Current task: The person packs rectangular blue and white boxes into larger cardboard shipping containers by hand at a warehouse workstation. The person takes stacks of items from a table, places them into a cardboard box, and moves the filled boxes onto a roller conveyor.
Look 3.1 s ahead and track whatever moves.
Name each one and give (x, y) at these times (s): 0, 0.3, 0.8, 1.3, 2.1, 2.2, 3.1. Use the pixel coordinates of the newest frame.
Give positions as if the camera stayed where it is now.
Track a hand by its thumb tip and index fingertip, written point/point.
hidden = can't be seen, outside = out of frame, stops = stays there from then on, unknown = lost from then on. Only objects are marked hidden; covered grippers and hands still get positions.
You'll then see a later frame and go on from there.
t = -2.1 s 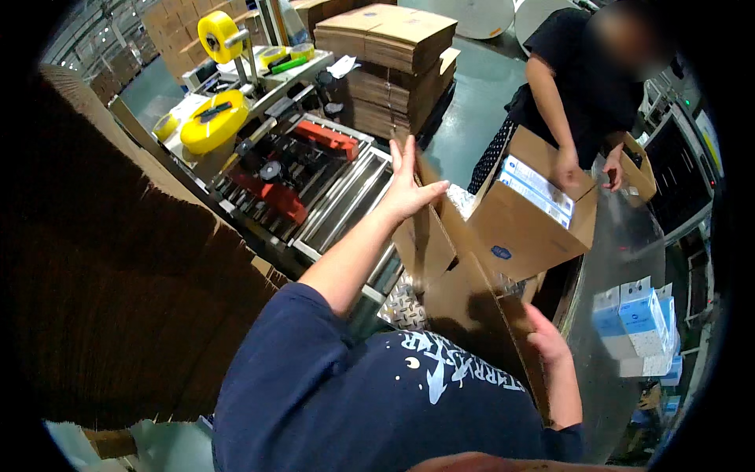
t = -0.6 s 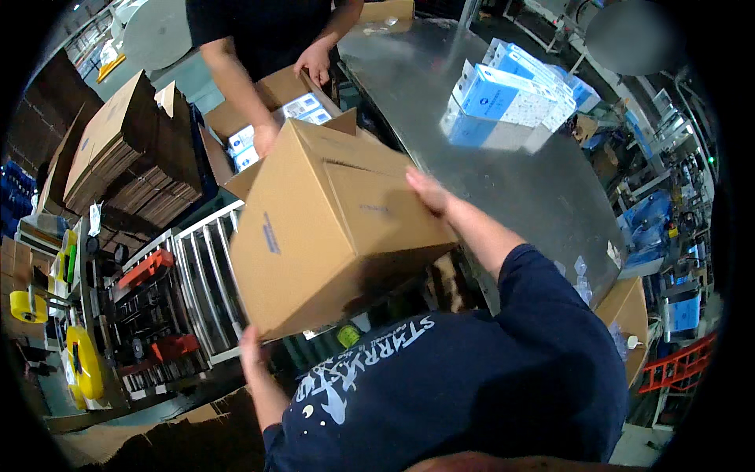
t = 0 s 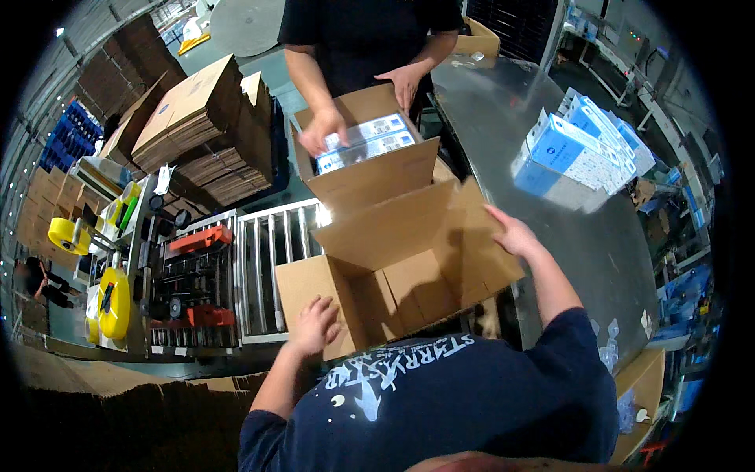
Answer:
brown cardboard shipping box: (395, 269) (392, 279) (411, 261) (438, 213) stops
bunch of three blue and white boxes: (584, 144) (584, 144) (584, 144) (584, 144) (579, 160) (576, 154) (566, 157)
left hand: (339, 327)/(336, 305) (340, 329)/(322, 294) (362, 305)/(334, 285) (509, 236)/(512, 214) unknown
right hand: (497, 236)/(486, 206) (475, 285)/(496, 252) (484, 274)/(474, 260) (529, 252)/(523, 239) (608, 179)/(623, 170) (603, 172)/(613, 163) (590, 166)/(599, 149)

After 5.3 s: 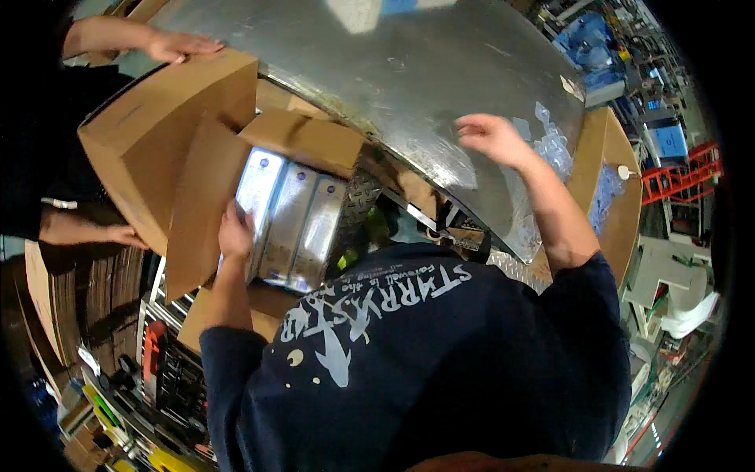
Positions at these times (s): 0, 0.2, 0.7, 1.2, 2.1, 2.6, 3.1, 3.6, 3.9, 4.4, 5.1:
bunch of three blue and white boxes: (290, 222) (287, 223) (290, 215) (282, 205) (296, 178) (296, 178) (296, 178) (296, 178) (296, 178) (296, 178) hidden
bunch of three blue and white boxes: hidden hidden outside outside outside outside outside outside (372, 18) (405, 52) (266, 231)
small clear plastic tab: (541, 113) (541, 115) (447, 54) hidden hidden hidden hidden hidden hidden hidden hidden
left hand: (263, 223)/(239, 204) (291, 264)/(271, 230) (325, 182)/(321, 164) (327, 197)/(320, 185) (333, 67)/(319, 47) (335, 67)/(321, 46) (328, 69)/(312, 48) (313, 58)/(295, 33) (290, 26)/(301, 36) (348, 69)/(327, 55) (249, 266)/(231, 251)
right hand: (469, 144)/(463, 124) (537, 131)/(544, 122) (455, 58)/(454, 56) (313, 167)/(310, 164) outside outside outside outside (410, 13)/outside (488, 46)/(449, 56) (331, 181)/(323, 180)

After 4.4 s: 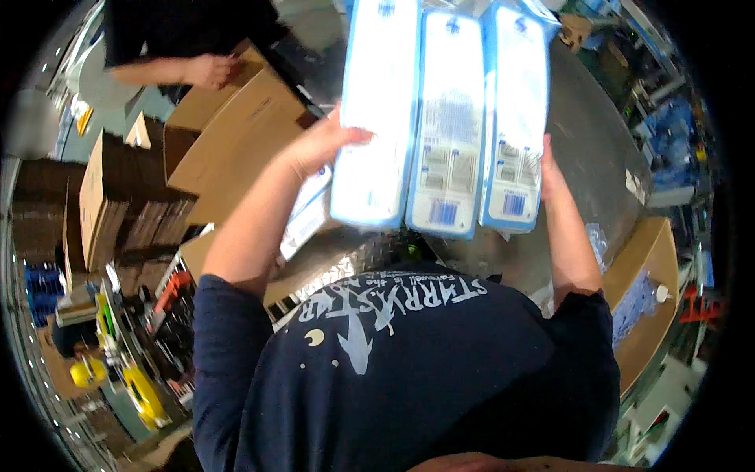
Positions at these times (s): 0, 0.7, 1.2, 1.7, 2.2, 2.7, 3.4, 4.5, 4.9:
brown cardboard shipping box: (281, 224) (281, 224) (292, 245) (275, 256) (280, 265) (230, 266) (169, 313) (169, 313) hidden
bunch of three blue and white boxes: (446, 120) (289, 242) (299, 252) (279, 267) (263, 251) hidden hidden hidden hidden
left hand: (374, 132)/(372, 107) (269, 262)/(261, 244) (260, 303)/(249, 286) (262, 341)/(265, 316) (263, 291)/(234, 273) (200, 268)/(189, 260) (193, 307)/(181, 298) unknown
right hand: (544, 127)/(507, 128) (344, 225)/(345, 219) (379, 232)/(379, 235) (337, 224)/(332, 213) (278, 209)/(288, 204) (257, 244)/(266, 230) (210, 291)/(216, 290) (371, 244)/(369, 237) (373, 215)/(373, 212)

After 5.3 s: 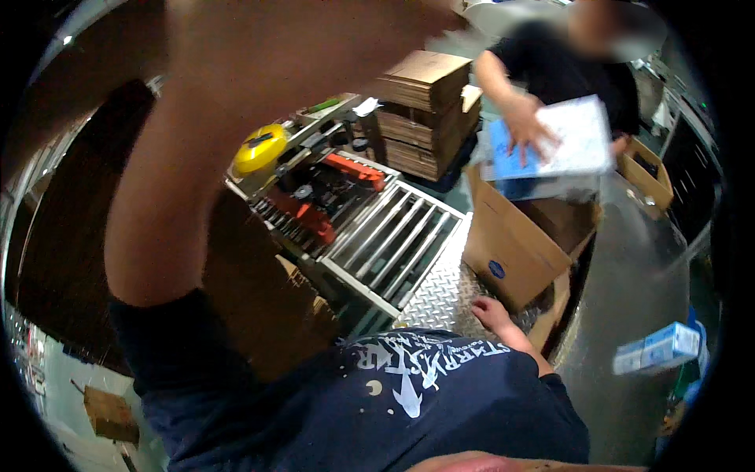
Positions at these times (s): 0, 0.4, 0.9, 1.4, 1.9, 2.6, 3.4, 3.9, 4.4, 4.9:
brown cardboard shipping box: (77, 94) (406, 181) (460, 269) (475, 241) (475, 259) (508, 298) (483, 304) (484, 288) (469, 289) (497, 282)
bunch of three blue and white boxes: hidden hidden (672, 335) (672, 335) (672, 335) (672, 335) (672, 335) (672, 335) (672, 335) (657, 328)
left hand: (410, 17)/outside (344, 38)/(344, 52) (412, 190)/(396, 151) (395, 200)/(416, 156) (411, 286)/(435, 281) (415, 285)/(413, 295) (413, 317)/(422, 289) (391, 291)/(398, 273) (399, 298)/(396, 296) (579, 325)/(596, 315)
right hand: (473, 311)/(474, 303) (470, 333)/(470, 275) (502, 297)/(498, 277) (563, 253)/(564, 239) (508, 292)/(507, 283) (587, 317)/(587, 310) (575, 340)/(589, 329) (507, 345)/(520, 322) (614, 322)/(623, 312) (641, 350)/(658, 340)

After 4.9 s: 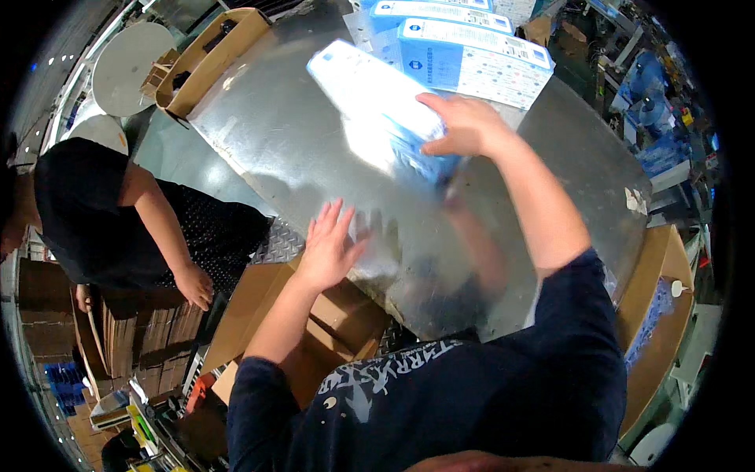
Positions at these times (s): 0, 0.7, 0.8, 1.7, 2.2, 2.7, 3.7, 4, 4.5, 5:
bunch of three blue and white boxes: (413, 92) (435, 119) (433, 121) (437, 254) (393, 261) (261, 397) (320, 330) stops
bunch of three blue and white boxes: hidden hidden hidden (434, 28) (434, 28) (434, 28) (400, 37) (407, 61) (382, 79) (405, 115)
left hand: (358, 245)/(353, 212) (385, 234)/(375, 202) (388, 234)/(378, 202) (374, 269)/(380, 244) (346, 329)/(339, 277) (234, 391)/(230, 353) (352, 205)/(343, 184) (366, 202)/(351, 170) (364, 198)/(350, 167) (352, 192)/(334, 164)
right hand: (435, 134)/(434, 88) (499, 44)/(509, 21) (496, 47)/(506, 30) (507, 238)/(496, 202) (477, 294)/(489, 241) (376, 415)/(347, 390) (389, 70)/(391, 49) (362, 52)/(372, 21) (398, 78)/(403, 42) (425, 109)/(430, 69)

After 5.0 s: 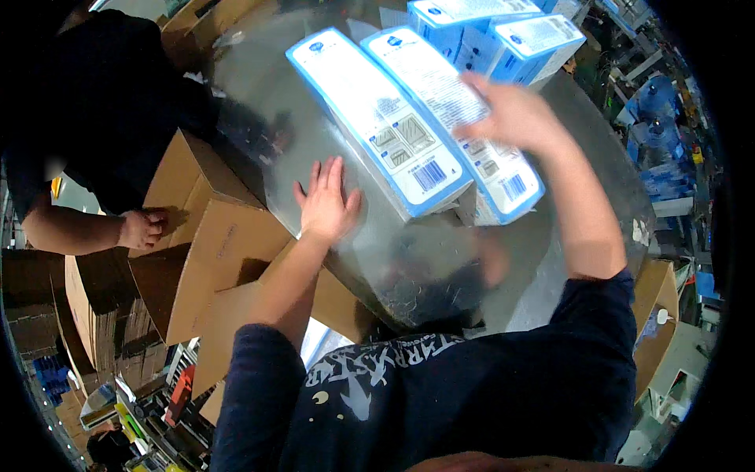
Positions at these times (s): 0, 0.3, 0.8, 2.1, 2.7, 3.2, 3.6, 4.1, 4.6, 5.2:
brown cardboard shipping box: (277, 321) (277, 321) (277, 321) (277, 321) (277, 321) (277, 321) (277, 321) (277, 321) (282, 412) (293, 392)
bunch of three blue and white boxes: (431, 116) (417, 118) (432, 173) (290, 394) (322, 407) (315, 393) (308, 392) (284, 408) (274, 438) (275, 417)
small clear plastic tab: hidden hidden hidden hidden hidden (589, 290) (534, 274) hidden hidden hidden
left hand: (356, 193)/(338, 159) (345, 192)/(329, 160) (307, 171)/(340, 162) (275, 380)/(249, 358) (316, 410)/(305, 395) (322, 363)/(321, 345) (341, 342)/(337, 326) (312, 378)/(307, 371) (260, 456)/(247, 444) (290, 424)/(265, 420)
right hand: (457, 113)/(464, 66) (478, 47)/(489, 26) (474, 236)/(471, 231) (355, 401)/(343, 381) (588, 294)/(598, 277) (590, 298)/(592, 292) (537, 286)/(547, 282) (327, 356)/(320, 333) (322, 399)/(307, 387) (272, 371)/(270, 358)

